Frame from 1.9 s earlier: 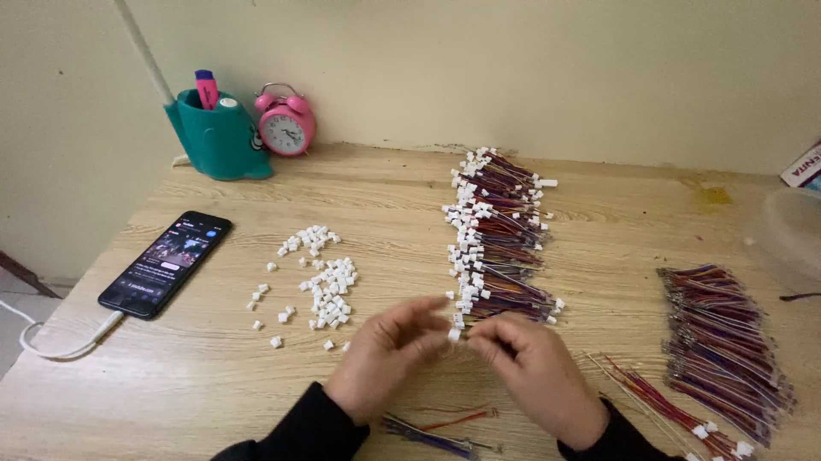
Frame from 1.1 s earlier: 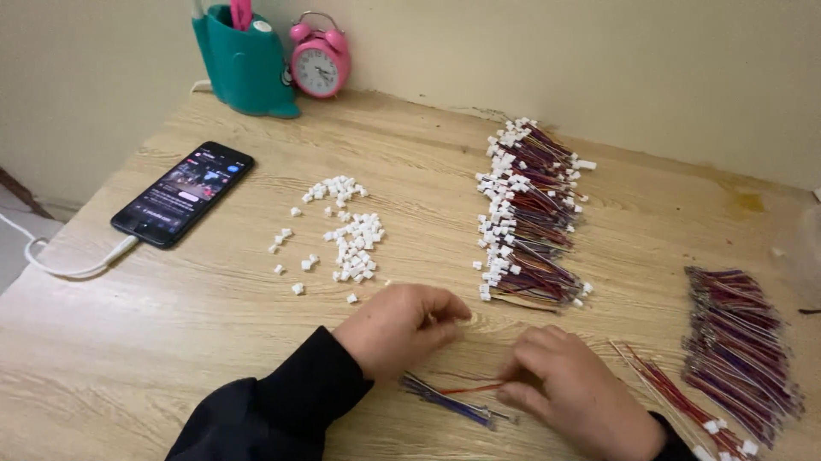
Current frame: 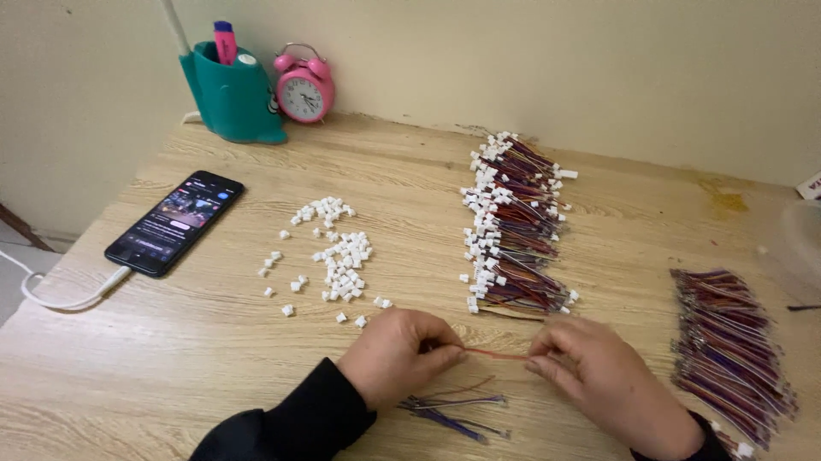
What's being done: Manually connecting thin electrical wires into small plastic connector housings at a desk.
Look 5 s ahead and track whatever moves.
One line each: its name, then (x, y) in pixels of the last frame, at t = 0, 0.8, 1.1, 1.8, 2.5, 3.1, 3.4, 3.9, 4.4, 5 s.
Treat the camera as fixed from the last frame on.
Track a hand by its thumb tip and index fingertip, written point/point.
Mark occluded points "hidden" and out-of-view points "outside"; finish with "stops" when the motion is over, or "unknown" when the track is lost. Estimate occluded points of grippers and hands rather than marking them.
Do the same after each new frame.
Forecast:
red-orange wire pair: (495, 353) (488, 323) (486, 325) (493, 328) (495, 329) (494, 331) (493, 332) (493, 334) (489, 334) (521, 279)
small white connector housing: hidden hidden hidden hidden hidden (466, 325) (468, 327) (467, 327) (474, 332) (493, 276)
left hand: (464, 355)/(459, 359) (417, 280)/(417, 280) (365, 290)/(359, 272) (372, 276)/(383, 267) (444, 293)/(446, 295) (460, 320)/(472, 316) (460, 321)/(471, 318) (460, 324)/(470, 319) (472, 328)/(477, 327) (368, 267)/(369, 257)
right hand: (525, 365)/(534, 362) (488, 327)/(483, 330) (489, 330)/(483, 331) (496, 332)/(489, 334) (493, 332)/(488, 336) (495, 332)/(496, 345) (496, 333)/(492, 343) (495, 338)/(492, 342) (496, 337)/(490, 342) (513, 286)/(508, 273)

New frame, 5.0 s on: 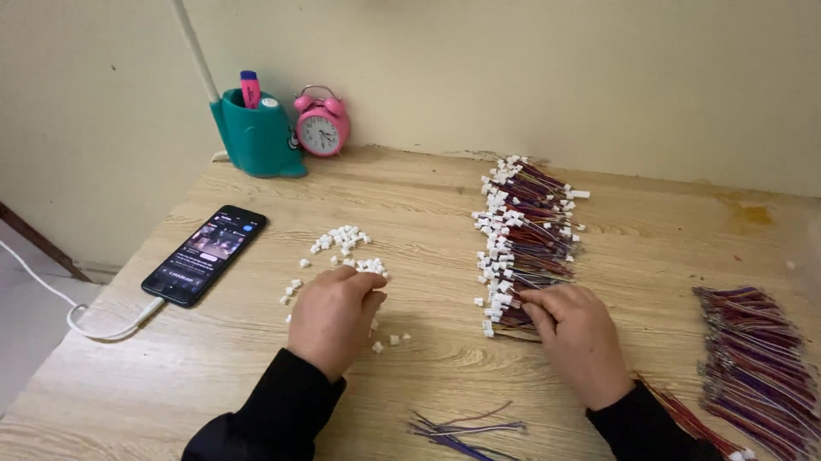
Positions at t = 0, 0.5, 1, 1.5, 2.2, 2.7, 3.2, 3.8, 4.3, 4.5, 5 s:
red-orange wire pair: (534, 301) (543, 337) stops
small white connector housing: (505, 298) (505, 330) stops
purple and white wire pair: (485, 428) (485, 428) (478, 412) (468, 412) (497, 379) (496, 369) (494, 363) stops
left hand: (382, 292)/(383, 283) (384, 296)/(374, 296) (403, 329)/(399, 321) (416, 335)/(408, 334) (447, 339)/(457, 336) (482, 355)/(481, 360) (485, 360)/(485, 355) (480, 358)/(484, 351) (484, 360)/(483, 362) stops
right hand: (525, 309)/(521, 295) (482, 421)/(488, 415) (484, 409)/(495, 406) (474, 442)/(481, 433) (504, 382)/(512, 390) (489, 384)/(485, 371) (496, 363)/(493, 372) (497, 365)/(487, 358) (495, 370)/(487, 363) stops

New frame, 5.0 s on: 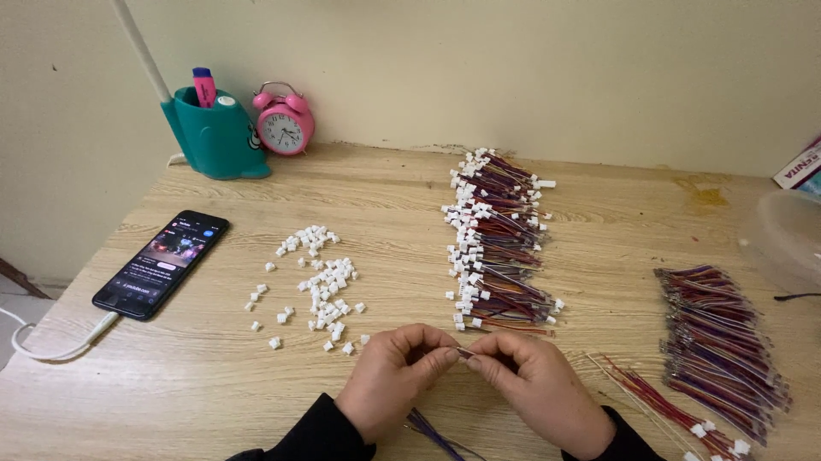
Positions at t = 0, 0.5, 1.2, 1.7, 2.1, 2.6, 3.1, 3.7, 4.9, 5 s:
purple and white wire pair: (468, 355) (469, 358) (475, 370) (460, 351) (451, 327) (455, 332) (454, 334) (456, 334) (453, 336) (457, 327)
small white connector housing: hidden hidden hidden (439, 340) (428, 321) (437, 325) (439, 328) (440, 331) (448, 340) (443, 326)
left hand: (456, 355)/(456, 354) (457, 353)/(457, 360) (452, 351)/(454, 340) (428, 322)/(449, 328) (423, 323)/(429, 314) (429, 329)/(429, 319) (432, 334)/(433, 323) (432, 334)/(436, 325) (441, 338)/(445, 331) (436, 331)/(442, 302)
right hand: (468, 359)/(463, 360) (466, 365)/(460, 364) (473, 376)/(473, 386) (462, 356)/(452, 359) (458, 332)/(456, 336) (457, 332)/(461, 347) (458, 332)/(471, 354) (462, 333)/(474, 353) (457, 336)/(464, 350) (454, 327)/(455, 342)

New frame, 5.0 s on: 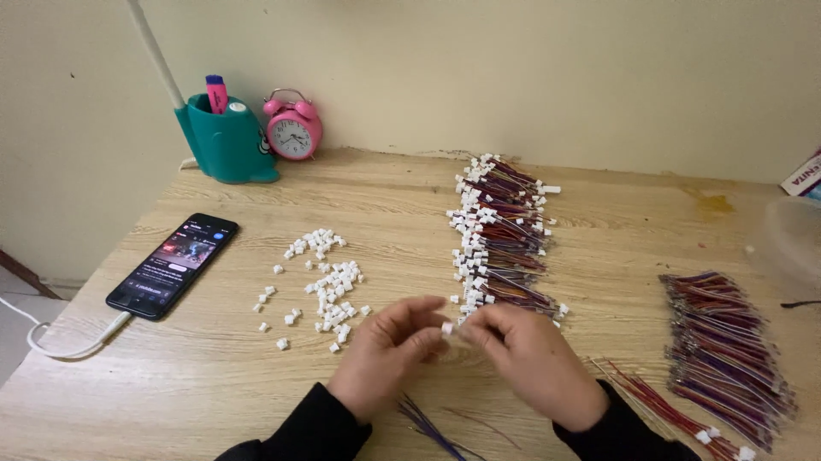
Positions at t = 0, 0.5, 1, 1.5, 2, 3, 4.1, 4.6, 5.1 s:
purple and white wire pair: (462, 330) (499, 330) (499, 330) (499, 330) (499, 330) (499, 330) (499, 330) hidden hidden
small white connector housing: (448, 329) (466, 311) (466, 311) (466, 311) (466, 311) (466, 311) (466, 311) hidden hidden
black and white wire pair: hidden hidden (468, 450) (468, 450) (484, 441) (498, 392) (493, 388) (458, 346) (452, 342)
dark purple wire pair: hidden hidden hidden hidden (446, 411) hidden (437, 425) stops
blue-purple wire pair: (431, 429) (431, 429) (431, 429) (432, 441) (439, 430) (458, 427) (427, 418) stops
left hand: (441, 335)/(447, 305) (461, 407)/(452, 404) (465, 380)/(462, 361) (420, 432)/(425, 408) (426, 401)/(417, 400) (468, 420)/(471, 352) (461, 376)/(460, 373) (449, 348)/(448, 346) (441, 338)/(443, 350)
right hand: (459, 331)/(460, 346) (486, 381)/(484, 363) (573, 439)/(581, 439) outside/(507, 453) (529, 456)/(527, 455) (540, 413)/(542, 413) (541, 407)/(546, 410) (464, 349)/(465, 360) (460, 347)/(462, 331)

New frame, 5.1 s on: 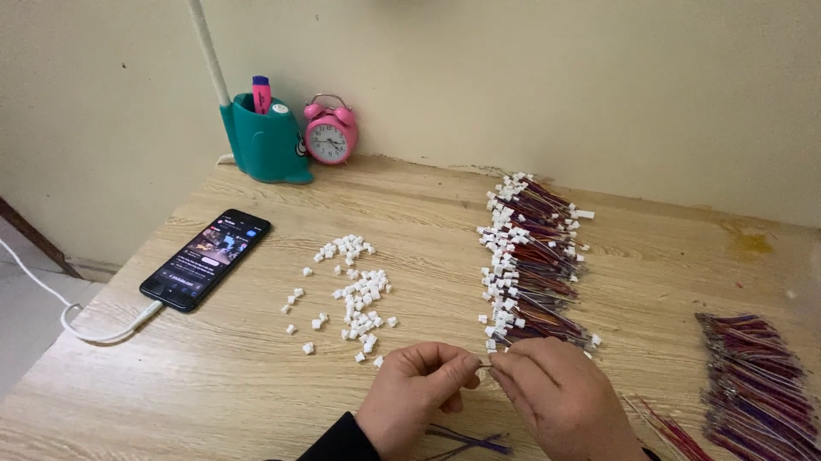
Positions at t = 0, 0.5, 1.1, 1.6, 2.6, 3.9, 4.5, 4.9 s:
left hand: (472, 360)/(474, 372) (478, 369)/(477, 367) (479, 375)/(471, 379) (400, 326)/(390, 322) (466, 357)/(471, 354) (475, 366)/(475, 366) (454, 354)/(465, 349) (457, 354)/(468, 354)
right hand: (496, 372)/(499, 356) (496, 375)/(489, 371) (495, 372)/(491, 375) (492, 372)/(495, 383) (491, 374)/(490, 379) (497, 365)/(495, 367) (496, 370)/(495, 374) (496, 371)/(498, 376)

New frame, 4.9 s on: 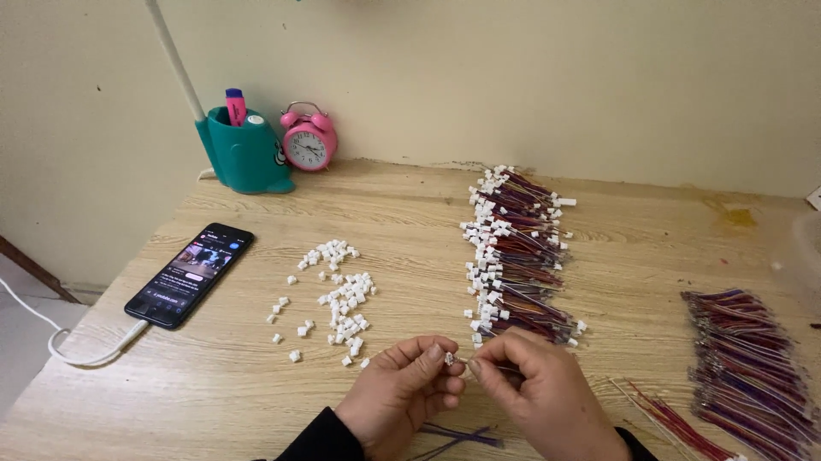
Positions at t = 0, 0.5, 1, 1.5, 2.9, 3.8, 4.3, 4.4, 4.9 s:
dark purple wire pair: (453, 442) (453, 442) (453, 442) (453, 442) (448, 445) (470, 367) (465, 370) (467, 368) (474, 359)
left hand: (442, 351)/(453, 349) (443, 354)/(454, 352) (446, 357)/(455, 353) (446, 358)/(457, 354) (447, 424)/(440, 419) (452, 369)/(453, 361) (458, 368)/(458, 372) (462, 371)/(462, 375) (375, 329)/(369, 319)
right hand: (479, 364)/(481, 370) (477, 368)/(481, 375) (481, 367)/(486, 378) (482, 368)/(485, 377) (461, 401)/(469, 395) (489, 369)/(497, 381) (471, 370)/(461, 368) (472, 372)/(460, 366) (479, 367)/(475, 360)

